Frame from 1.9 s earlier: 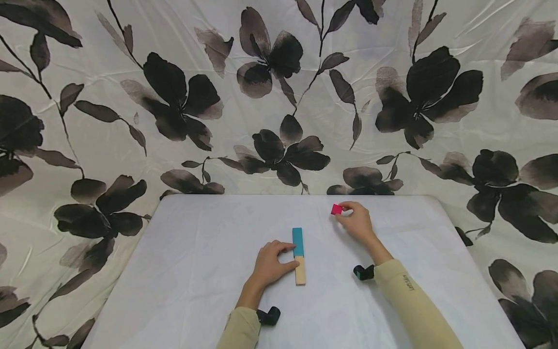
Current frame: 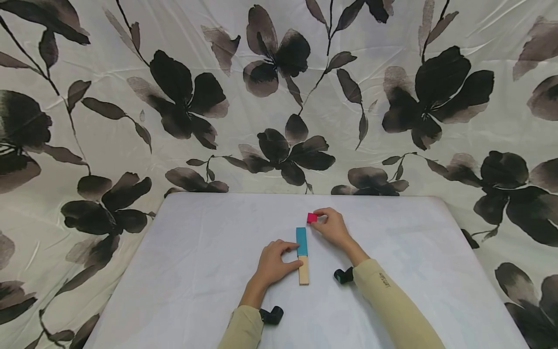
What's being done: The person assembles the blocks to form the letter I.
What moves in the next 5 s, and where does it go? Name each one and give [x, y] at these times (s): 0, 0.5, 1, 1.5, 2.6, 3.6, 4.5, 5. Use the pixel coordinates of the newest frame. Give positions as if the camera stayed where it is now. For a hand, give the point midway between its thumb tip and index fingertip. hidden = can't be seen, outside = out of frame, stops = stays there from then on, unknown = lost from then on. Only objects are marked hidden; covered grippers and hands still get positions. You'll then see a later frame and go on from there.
small red cube block: [312, 218] [308, 219] [305, 218] [303, 219] stops

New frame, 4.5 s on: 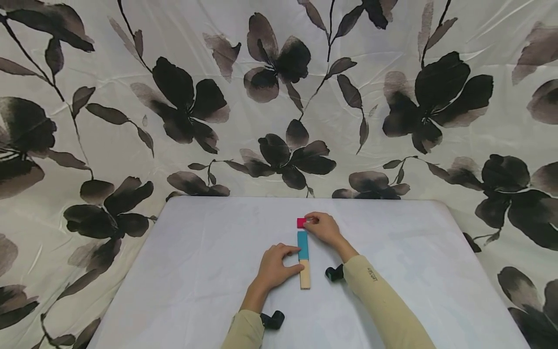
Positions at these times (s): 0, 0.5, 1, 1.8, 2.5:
left hand: [294, 256] [294, 256] [294, 256] [294, 256] [283, 251]
right hand: [296, 220] [296, 220] [296, 220] [302, 216] [315, 212]

